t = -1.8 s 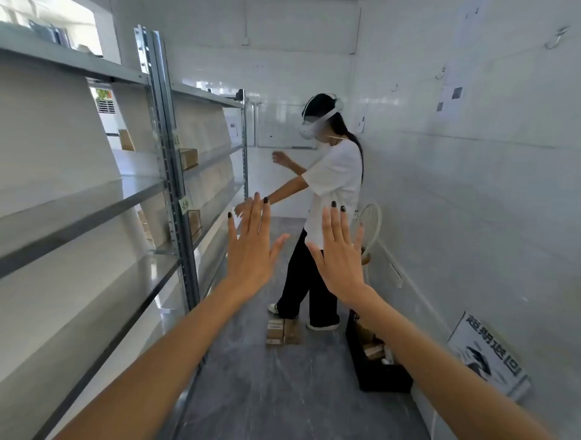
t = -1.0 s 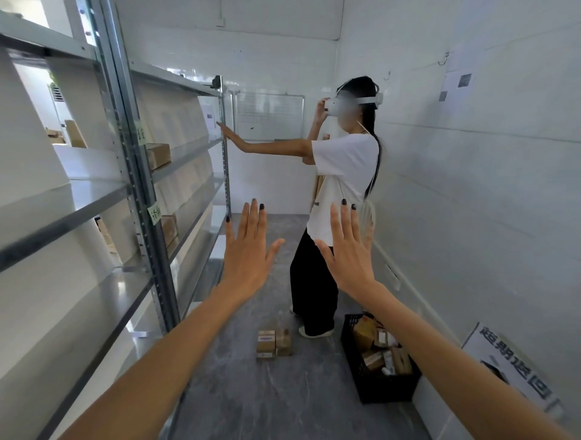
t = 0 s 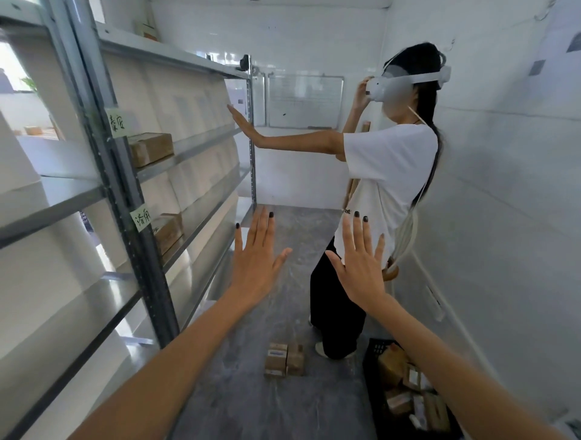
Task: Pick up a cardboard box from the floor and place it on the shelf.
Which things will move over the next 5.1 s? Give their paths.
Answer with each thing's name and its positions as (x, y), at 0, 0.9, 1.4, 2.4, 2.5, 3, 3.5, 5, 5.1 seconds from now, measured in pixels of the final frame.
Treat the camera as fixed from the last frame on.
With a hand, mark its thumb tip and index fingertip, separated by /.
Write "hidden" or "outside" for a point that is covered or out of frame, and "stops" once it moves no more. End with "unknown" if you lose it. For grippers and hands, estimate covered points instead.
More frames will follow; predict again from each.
cardboard box with white tape and green note: (276, 359) (276, 359) (276, 359) (276, 359) (276, 359) (276, 353) (272, 336) (221, 165) (213, 164)
left hand: (290, 245)/(269, 212) (273, 222)/(259, 198) (269, 238)/(257, 221) (265, 286)/(256, 278) (263, 303)/(256, 295) (270, 353)/(268, 350) (262, 336)/(264, 336) (204, 171)/(200, 166) (196, 172)/(192, 165)
right hand: (328, 249)/(348, 217) (296, 225)/(310, 203) (297, 248)/(309, 231) (290, 295)/(296, 290) (291, 309)/(295, 309) (282, 352)/(282, 351) (280, 332)/(281, 327) (238, 176)/(235, 153) (230, 174)/(225, 153)

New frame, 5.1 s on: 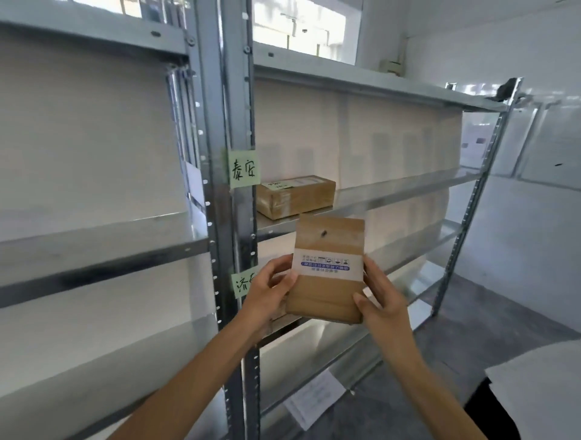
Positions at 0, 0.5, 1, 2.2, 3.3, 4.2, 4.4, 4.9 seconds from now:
cardboard box with white tape and green note: (328, 269) (117, 293) outside hidden hidden hidden hidden hidden
left hand: (295, 271)/(297, 256) (56, 313)/(54, 287) outside unknown
right hand: (356, 295)/(364, 252) (163, 310)/(167, 255) outside unknown

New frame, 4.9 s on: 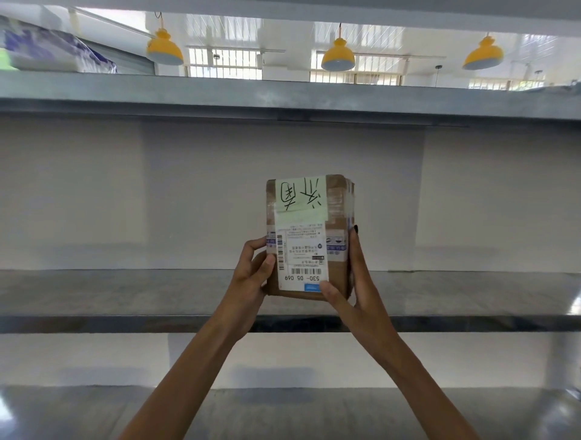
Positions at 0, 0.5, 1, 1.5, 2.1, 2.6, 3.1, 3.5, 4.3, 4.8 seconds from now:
cardboard box with white tape and green note: (310, 237) (314, 235) (310, 236) (313, 225) (320, 243) (329, 229) (326, 242) (325, 235) (317, 229) (249, 241)
left hand: (273, 256)/(277, 244) (282, 262)/(273, 227) (296, 278)/(272, 227) (275, 207)/(246, 186) (278, 250)/(261, 223) (290, 246)/(267, 209) (285, 247)/(284, 241) (297, 263)/(288, 260) (282, 267)/(279, 246) (216, 280)/(209, 251)
right hand: (317, 279)/(343, 230) (325, 280)/(343, 240) (322, 280)/(328, 257) (336, 264)/(341, 243) (368, 233)/(354, 225) (370, 260)/(364, 243) (364, 249)/(381, 221) (336, 279)/(372, 225) (337, 262)/(354, 224) (273, 272)/(290, 231)

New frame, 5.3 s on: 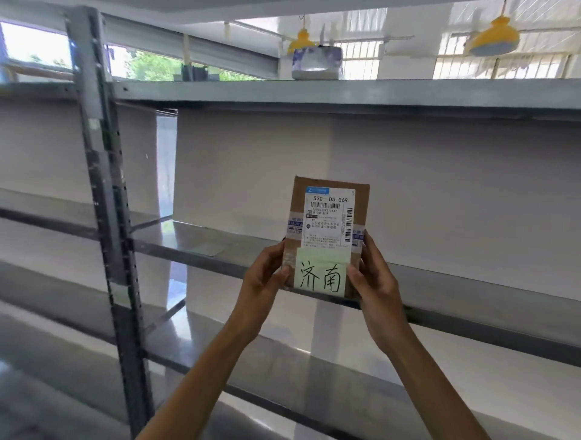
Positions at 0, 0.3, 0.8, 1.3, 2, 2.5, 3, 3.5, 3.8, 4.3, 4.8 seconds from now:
cardboard box with white tape and green note: (325, 237) (257, 237) (203, 229) (184, 209) (173, 196) (167, 197) (146, 202) (131, 207) (128, 218) (126, 229) (131, 195)
left hand: (287, 267)/(292, 248) (215, 268)/(221, 248) (164, 256)/(170, 240) (156, 217)/(159, 217) (143, 201)/(149, 201) (139, 205)/(143, 202) (115, 212)/(119, 207) (93, 215)/(100, 211) (89, 227)/(96, 223) (85, 240)/(92, 234) (95, 199)/(104, 190)
right hand: (347, 269)/(363, 230) (274, 265)/(291, 229) (218, 250)/(233, 222) (199, 224)/(212, 203) (182, 209)/(194, 190) (166, 211)/(184, 193) (136, 220)/(164, 199) (130, 228)/(149, 201) (128, 242)/(145, 213) (125, 252)/(143, 225) (141, 206)/(146, 192)

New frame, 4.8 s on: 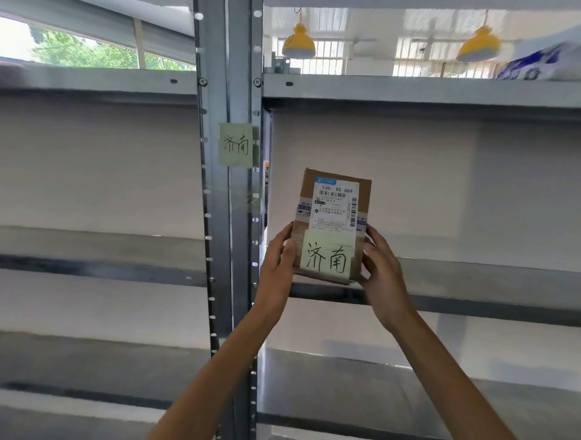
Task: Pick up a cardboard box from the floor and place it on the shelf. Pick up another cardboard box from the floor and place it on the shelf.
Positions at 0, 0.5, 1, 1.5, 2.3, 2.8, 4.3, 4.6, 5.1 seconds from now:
cardboard box with white tape and green note: (331, 226) (314, 240) (310, 249) (310, 249) (310, 249) hidden hidden hidden hidden
left hand: (293, 238)/(299, 223) (282, 232)/(293, 234) (286, 238)/(294, 236) (292, 246)/(283, 228) outside/(563, 307) outside unknown
right hand: (362, 242)/(359, 221) (344, 237)/(328, 234) (337, 247)/(329, 240) (340, 254)/(355, 238) outside outside unknown

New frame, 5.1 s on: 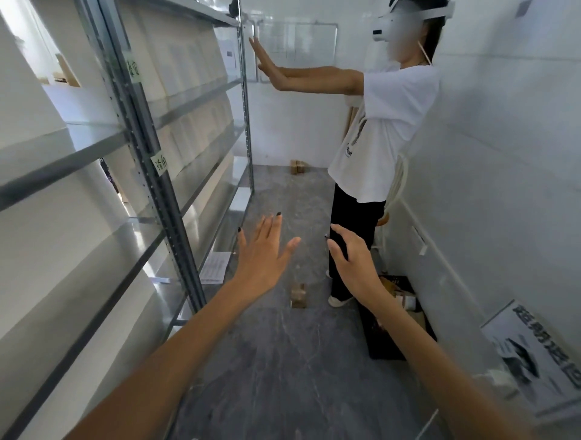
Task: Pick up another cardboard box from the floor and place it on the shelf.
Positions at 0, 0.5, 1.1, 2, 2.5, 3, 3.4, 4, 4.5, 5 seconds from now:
small cardboard box with printed barcode: (299, 296) (299, 296) (299, 296) (299, 296) (299, 296) (299, 296) (299, 296) (302, 277) (302, 202) (292, 139)
left hand: (297, 238)/(278, 211) (309, 221)/(293, 208) (314, 202)/(301, 195) (291, 191)/(284, 189) (295, 198)/(288, 198) (289, 239)/(286, 238) (295, 282)/(293, 280) (295, 267)/(295, 266) (289, 189)/(291, 187) (282, 129)/(285, 123)
right hand: (328, 238)/(332, 223) (343, 224)/(342, 218) (350, 206)/(346, 206) (325, 197)/(323, 200) (325, 203)/(323, 208) (318, 244)/(319, 251) (309, 284)/(309, 287) (307, 267)/(304, 265) (311, 186)/(308, 184) (307, 126)/(304, 122)

